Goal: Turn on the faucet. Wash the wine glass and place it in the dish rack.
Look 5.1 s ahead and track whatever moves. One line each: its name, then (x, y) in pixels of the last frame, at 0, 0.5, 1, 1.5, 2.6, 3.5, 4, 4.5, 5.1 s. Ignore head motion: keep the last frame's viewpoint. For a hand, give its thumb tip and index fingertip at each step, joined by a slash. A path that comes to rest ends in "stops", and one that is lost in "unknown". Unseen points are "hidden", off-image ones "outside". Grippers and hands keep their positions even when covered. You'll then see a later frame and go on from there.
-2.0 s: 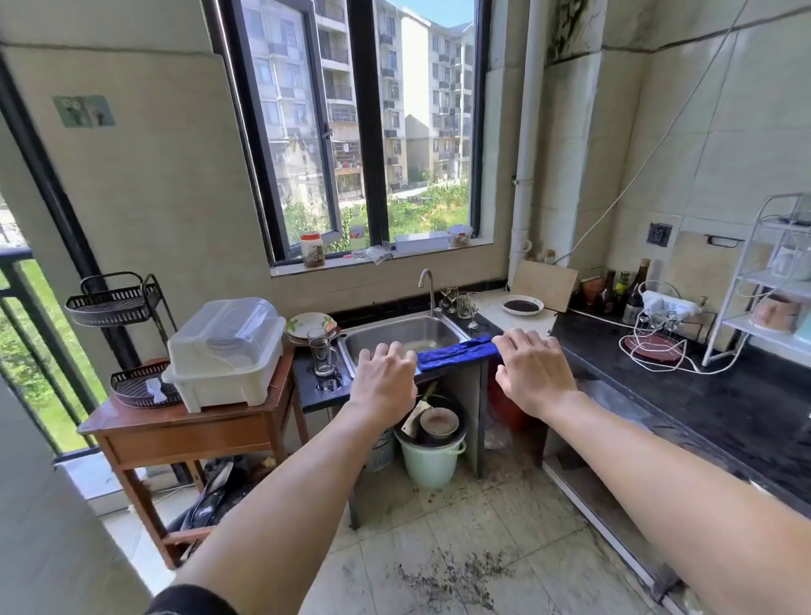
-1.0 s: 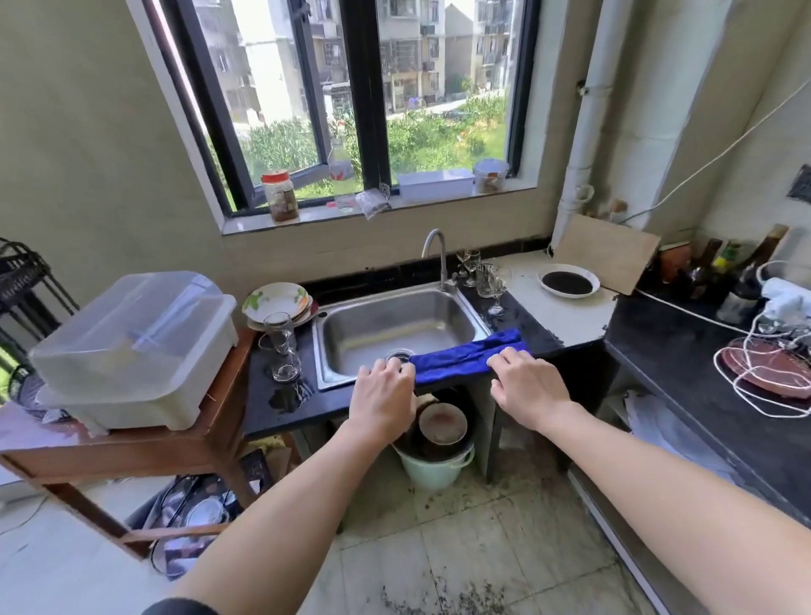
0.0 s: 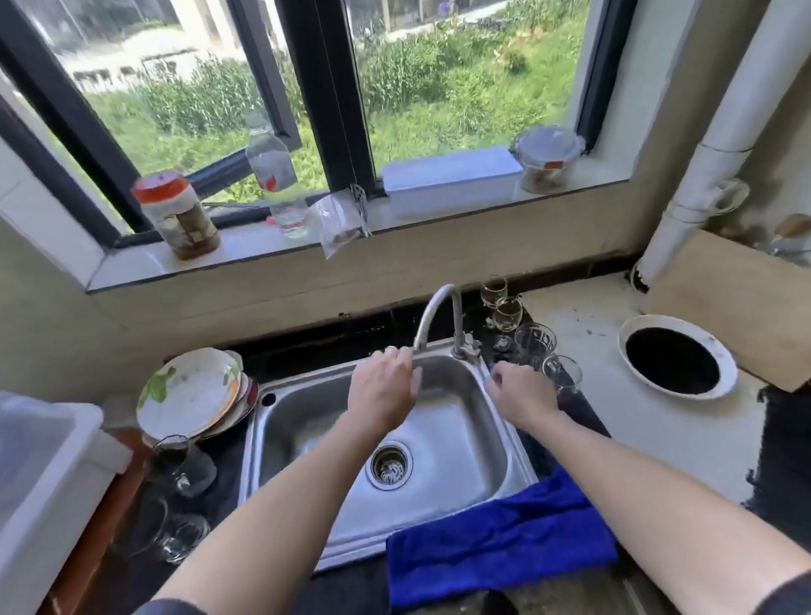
clear stemmed wine glass: (559, 378) (559, 378) (559, 378) (559, 378) (436, 401) (410, 418) (413, 408) stops
left hand: (420, 363)/(405, 363) (422, 330)/(413, 343) (420, 329)/(412, 348) (402, 357)/(397, 371) (379, 445)/(377, 448) (383, 447)/(387, 442) (382, 425)/(381, 423) (377, 428)/(378, 433) (381, 425)/(386, 433)
right hand: (488, 377)/(495, 384) (477, 337)/(471, 352) (465, 354)/(471, 363) (489, 380)/(489, 396) (414, 387)/(445, 375) (397, 399)/(405, 382) (404, 386)/(420, 381) (402, 382)/(407, 374) (405, 375)/(414, 373)

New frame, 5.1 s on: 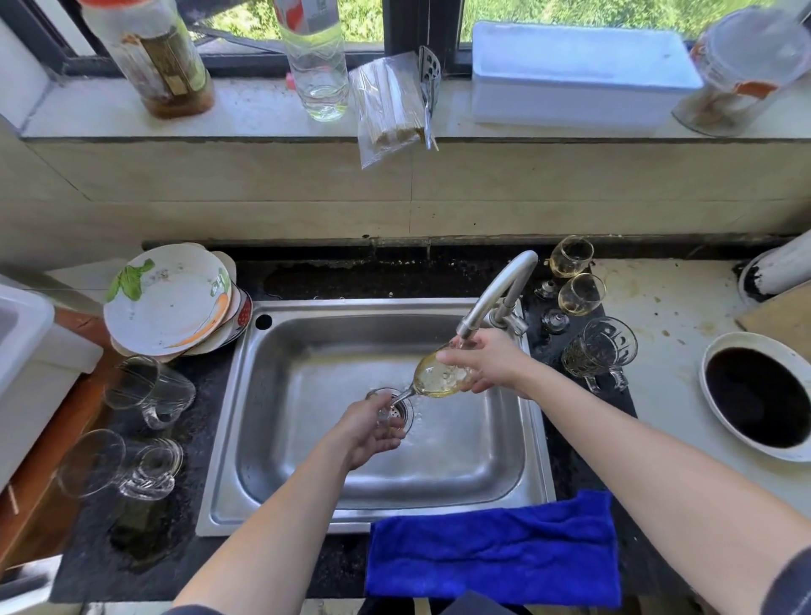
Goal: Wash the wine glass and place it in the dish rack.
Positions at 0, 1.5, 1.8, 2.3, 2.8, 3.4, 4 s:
clear stemmed wine glass: (430, 379) (435, 344) (444, 345) (433, 350) (432, 358) (432, 372) (430, 369)
left hand: (391, 396)/(395, 408) (393, 358)/(401, 344) (405, 348)/(412, 335) (404, 350)/(409, 349) (404, 365)/(413, 369) (400, 385)/(405, 395) (394, 368)/(399, 372)
right hand: (435, 356)/(446, 351) (460, 364)/(456, 357) (453, 368)/(437, 361) (445, 376)/(434, 363) (431, 388)/(434, 386) (449, 392)/(446, 384) (430, 391)/(420, 376)

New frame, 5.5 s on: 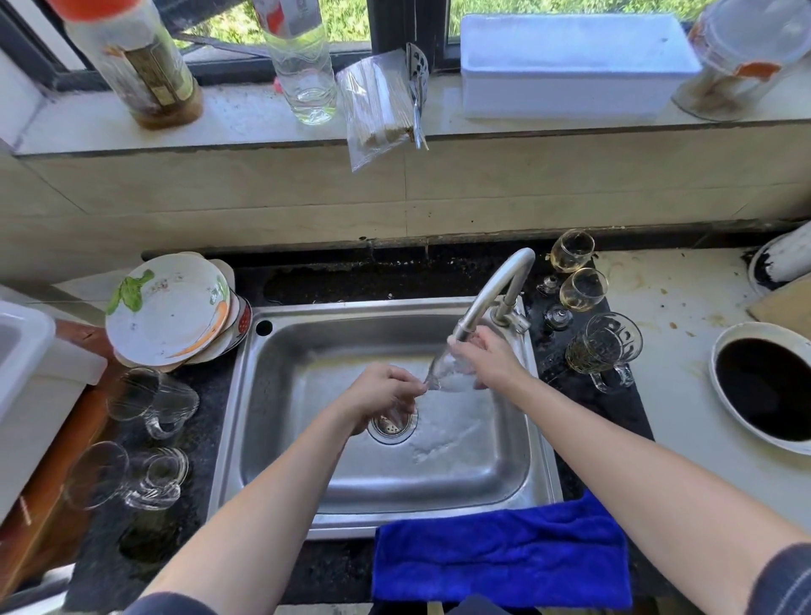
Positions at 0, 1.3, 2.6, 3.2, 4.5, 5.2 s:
clear stemmed wine glass: (446, 374) (473, 367) (434, 358) (435, 356) (447, 359) (440, 362)
left hand: (425, 390)/(423, 396) (419, 331)/(421, 347) (383, 356)/(383, 367) (383, 356)/(390, 365) (388, 342)/(392, 350) (384, 341)/(387, 344)
right hand: (451, 337)/(454, 340) (486, 339)/(489, 350) (434, 334)/(447, 338) (430, 344)/(442, 337) (468, 322)/(477, 328) (433, 338)/(446, 338)

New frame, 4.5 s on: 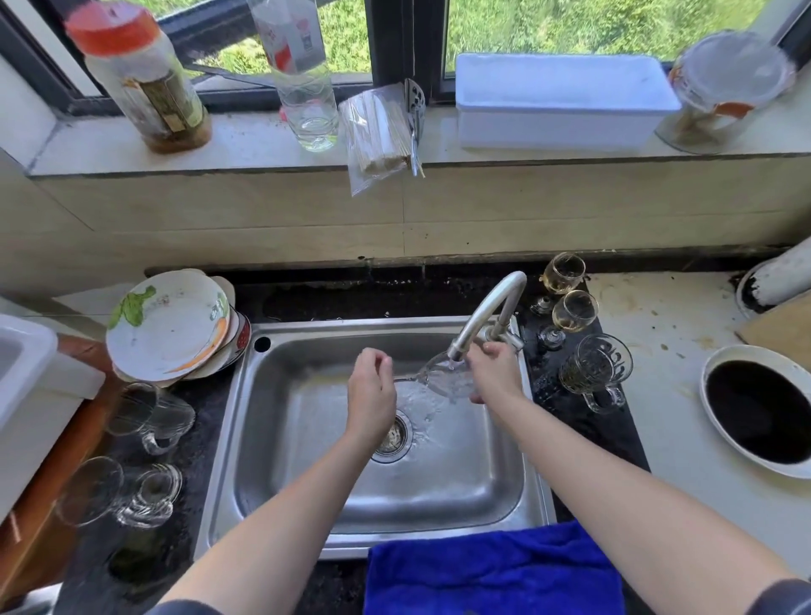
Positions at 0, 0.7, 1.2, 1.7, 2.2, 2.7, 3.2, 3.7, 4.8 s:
clear stemmed wine glass: (442, 378) (432, 384) (498, 392) (528, 407) (518, 410) (497, 408) (495, 390) (461, 398) outside
left hand: (385, 360)/(388, 369) (380, 359)/(383, 363) (451, 364)/(446, 373) (464, 373)/(469, 373) (486, 379)/(488, 352) (466, 358)/(454, 360) (460, 371)/(473, 363) (379, 362)/(390, 364) (571, 596)/(567, 611)
right hand: (462, 341)/(472, 347) (428, 357)/(441, 357) (478, 409)/(493, 363) (511, 394)/(529, 374) (513, 403)/(495, 420) (501, 395)/(484, 416) (462, 407)/(460, 390) (428, 363)/(438, 393) outside

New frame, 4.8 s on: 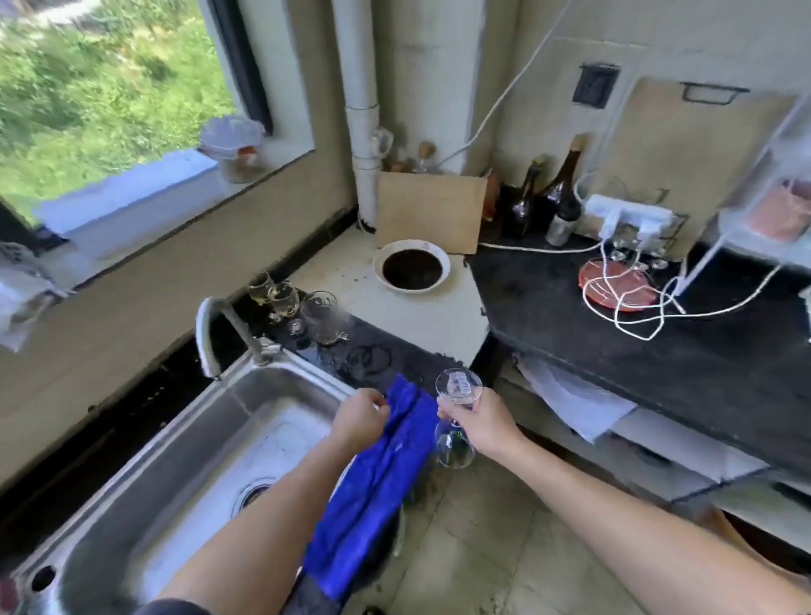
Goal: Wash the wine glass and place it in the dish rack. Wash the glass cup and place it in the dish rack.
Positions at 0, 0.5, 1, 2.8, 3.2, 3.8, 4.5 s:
clear stemmed wine glass: (455, 429) outside outside outside outside hidden hidden
left hand: (382, 410)/(388, 420) (711, 462)/(714, 477) outside outside outside (795, 441)/(774, 440) (476, 458)/(464, 466)
right hand: (439, 403)/(443, 420) outside outside outside outside outside (503, 402)/(491, 397)

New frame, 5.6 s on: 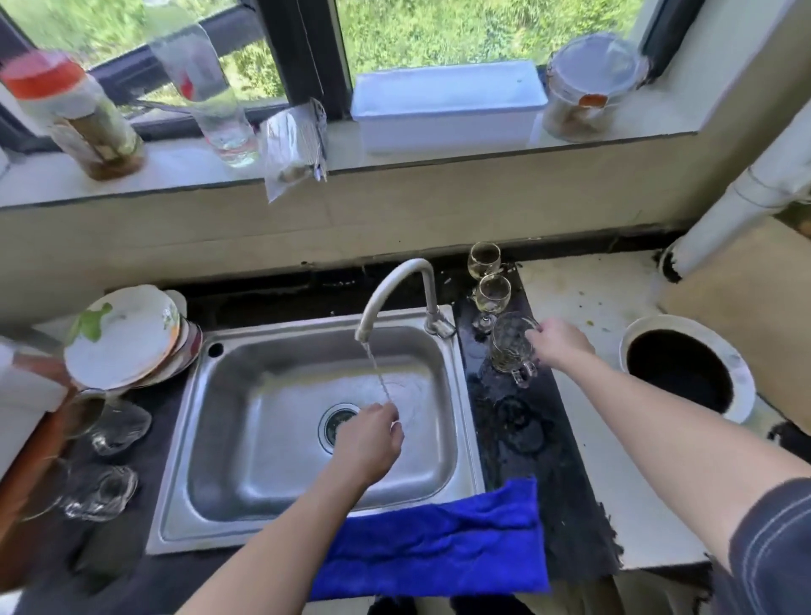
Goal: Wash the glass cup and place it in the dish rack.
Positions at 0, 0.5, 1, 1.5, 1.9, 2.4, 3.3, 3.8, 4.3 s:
patterned glass cup with handle: (512, 345) (413, 361) (355, 373) (356, 356) (357, 362) (353, 361) (353, 369) (350, 370) (378, 350)
left hand: (398, 417)/(395, 414) (353, 408)/(355, 415) (336, 366)/(350, 375) (320, 375)/(326, 378) (336, 392)/(349, 381) (320, 380)/(330, 375) (336, 360)/(346, 370) (332, 358)/(341, 367) (342, 359)/(359, 360)
right hand: (531, 330)/(535, 344) (441, 356)/(437, 374) (374, 384)/(372, 391) (377, 346)/(375, 371) (379, 352)/(381, 350) (370, 384)/(357, 375) (378, 381)/(364, 367) (373, 388)/(370, 382) (388, 374)/(381, 375)

